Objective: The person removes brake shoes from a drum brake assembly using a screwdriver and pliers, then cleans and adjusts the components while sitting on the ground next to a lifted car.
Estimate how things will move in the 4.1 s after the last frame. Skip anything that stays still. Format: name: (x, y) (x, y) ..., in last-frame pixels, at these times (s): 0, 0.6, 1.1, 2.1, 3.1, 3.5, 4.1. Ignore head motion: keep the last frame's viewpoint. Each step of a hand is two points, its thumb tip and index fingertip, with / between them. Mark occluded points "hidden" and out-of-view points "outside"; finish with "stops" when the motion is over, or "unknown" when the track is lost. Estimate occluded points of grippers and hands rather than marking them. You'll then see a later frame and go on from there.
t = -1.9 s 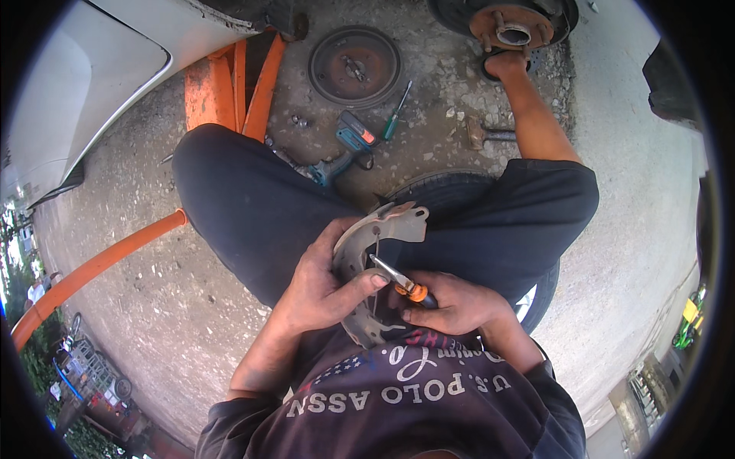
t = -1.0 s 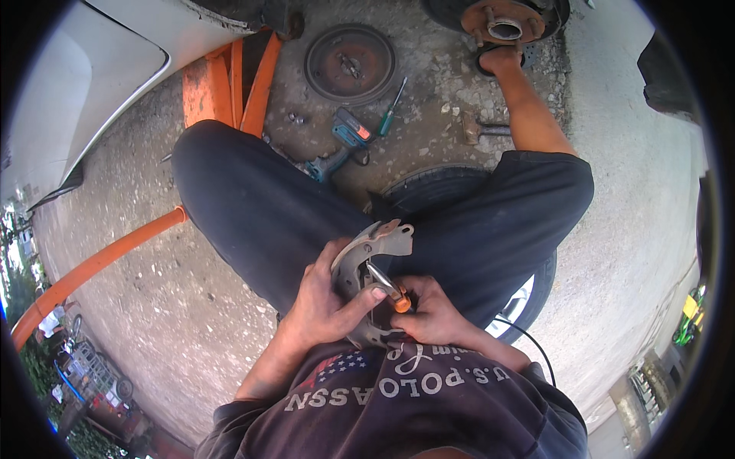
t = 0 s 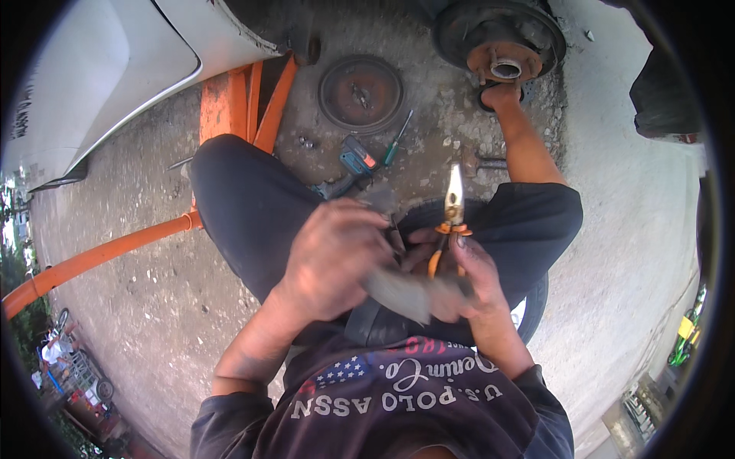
curved metal brake shoe: (388, 278) (364, 248) (368, 225) (396, 225) (320, 186) (316, 187) (319, 196)
orange and black needle-nose pliers: (452, 229) (427, 256) (412, 245) (426, 241) (359, 191) (352, 205) (333, 204)
left hand: (381, 262)/(383, 246) (373, 282)/(357, 211) (336, 235)/(340, 198) (378, 187)/(406, 191) (317, 183)/(321, 187) (316, 184)/(318, 190) (314, 196)/(323, 200)
right hand: (452, 245)/(417, 237) (400, 285)/(389, 253) (395, 270)/(390, 241) (416, 228)/(411, 198) (364, 207)/(364, 202) (353, 221)/(352, 218) (345, 228)/(345, 225)

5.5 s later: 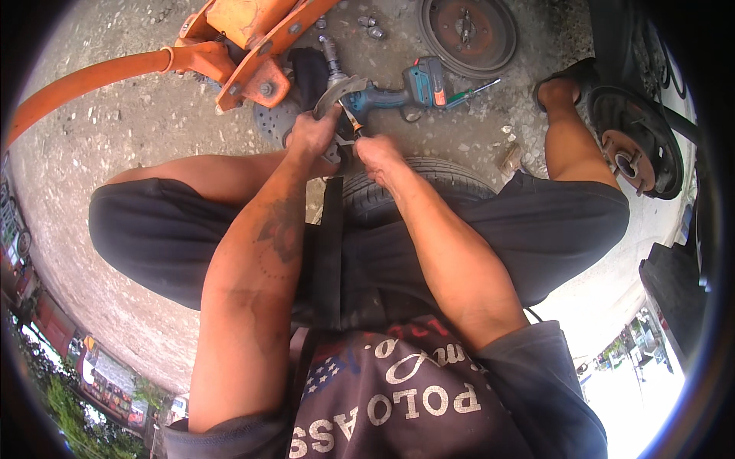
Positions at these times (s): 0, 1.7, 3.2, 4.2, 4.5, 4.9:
curved metal brake shoe: (330, 103) (310, 79) (304, 97) (348, 46) (372, 28) (379, 26)
orange and black needle-nose pliers: (357, 127) (341, 123) (335, 127) (410, 98) (486, 77) (494, 103)
left hand: (335, 106)/(322, 120) (310, 96)/(293, 83) (309, 121)/(289, 107) (356, 60)/(334, 59) (375, 43)/(352, 40) (389, 43)/(376, 42)
right hand: (357, 147)/(357, 153) (317, 151)/(310, 144) (313, 136)/(323, 145) (402, 110)/(410, 104) (466, 89)/(470, 93) (477, 95)/(475, 97)

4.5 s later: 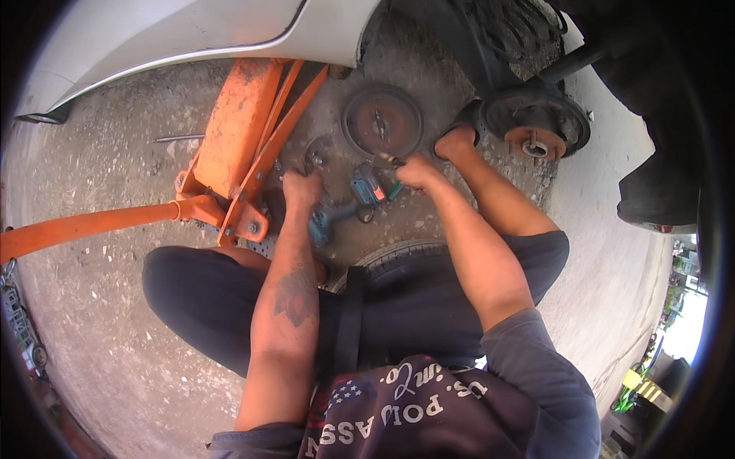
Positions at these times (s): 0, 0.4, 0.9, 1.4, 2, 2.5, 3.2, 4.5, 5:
curved metal brake shoe: (312, 158) (315, 156) (323, 145) (335, 150) (328, 176) (328, 177) (323, 158) (319, 126) (315, 143)
orange and black needle-nose pliers: (396, 162) (423, 176) (408, 210) stops
left hand: (318, 170)/(303, 173) (326, 167)/(319, 169) (322, 148)/(328, 156) (334, 153)/(323, 159) (332, 174)/(315, 187) (334, 175)/(320, 185) (318, 162)/(311, 172) (313, 139)/(303, 148) (328, 176)/(326, 178)
right hand: (395, 176)/(402, 178) (413, 175)/(413, 178) (356, 172)/(361, 167) (350, 189)/(353, 180) (342, 203)/(347, 198) (340, 204)/(344, 206) (335, 196)/(338, 187) (388, 148)/(390, 147) (540, 133)/(528, 124)

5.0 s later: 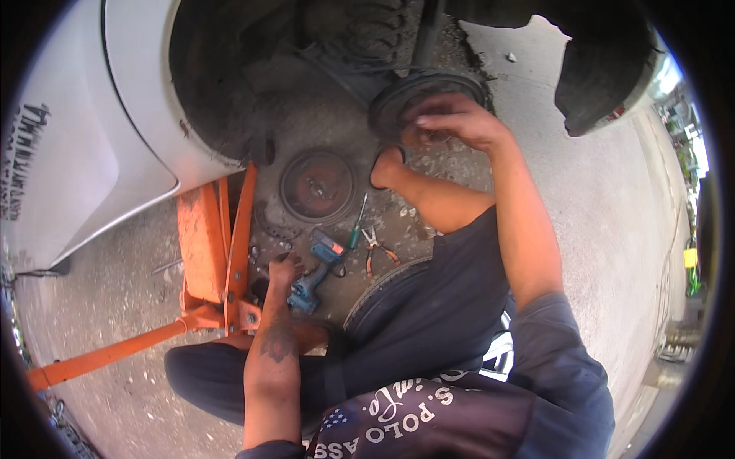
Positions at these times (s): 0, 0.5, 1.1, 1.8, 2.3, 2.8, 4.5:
orange and black needle-nose pliers: (374, 247) (374, 247) (374, 247) (374, 247) (400, 183) (464, 167) (460, 156)
left hand: (294, 251)/(296, 253) (303, 241)/(304, 243) (307, 250)/(306, 254) (367, 267)/(360, 264) (383, 202)/(379, 206) (447, 184)/(450, 171) (454, 120)/(439, 114)
right hand: (424, 122)/(414, 120) (468, 128)/(472, 117) (479, 175)/(481, 159) (382, 166)/(388, 150) (549, 192)/(541, 190) (464, 180)/(453, 182) (455, 160)/(445, 159)

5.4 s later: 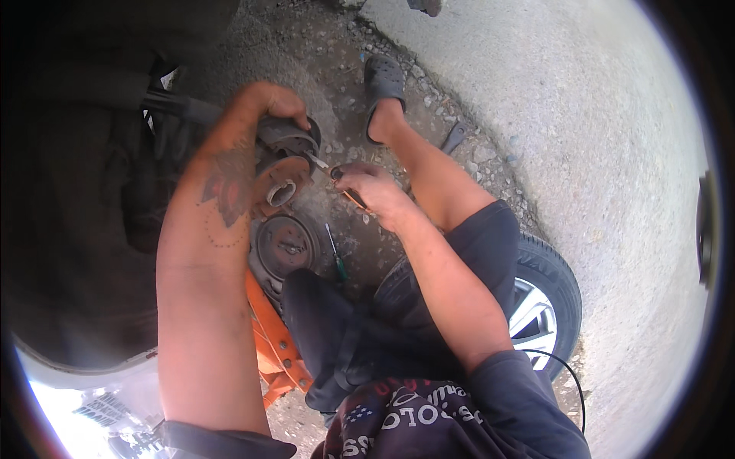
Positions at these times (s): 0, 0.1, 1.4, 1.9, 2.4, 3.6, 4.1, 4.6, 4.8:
right hand: (336, 184)/(333, 172) (340, 183)/(336, 172) (346, 188)/(349, 192) (347, 192)/(335, 172) (339, 185)/(333, 168) (326, 208)/(322, 172) (326, 208)/(323, 172) (333, 190)/(328, 167) (336, 184)/(329, 170)

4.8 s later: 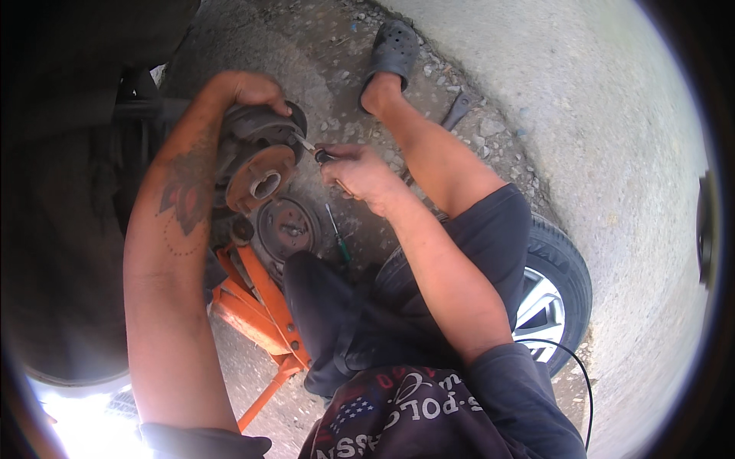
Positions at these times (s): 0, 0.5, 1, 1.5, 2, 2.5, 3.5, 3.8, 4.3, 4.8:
left hand: (287, 117)/(282, 110) (293, 112)/(284, 114) (291, 115)/(282, 111) (288, 117)/(279, 111) (289, 113)/(282, 114) (296, 114)/(287, 112) (303, 113)/(297, 106) (303, 109)/(298, 102) (300, 113)/(296, 105) (294, 115)/(291, 102)
right hand: (324, 173)/(317, 158) (319, 169)/(315, 158) (315, 170)/(311, 158) (313, 185)/(314, 158) (315, 181)/(315, 164) (324, 189)/(315, 179) (346, 165)/(335, 169) (343, 161)/(334, 163) (333, 153)/(339, 162) (320, 178)/(327, 173)

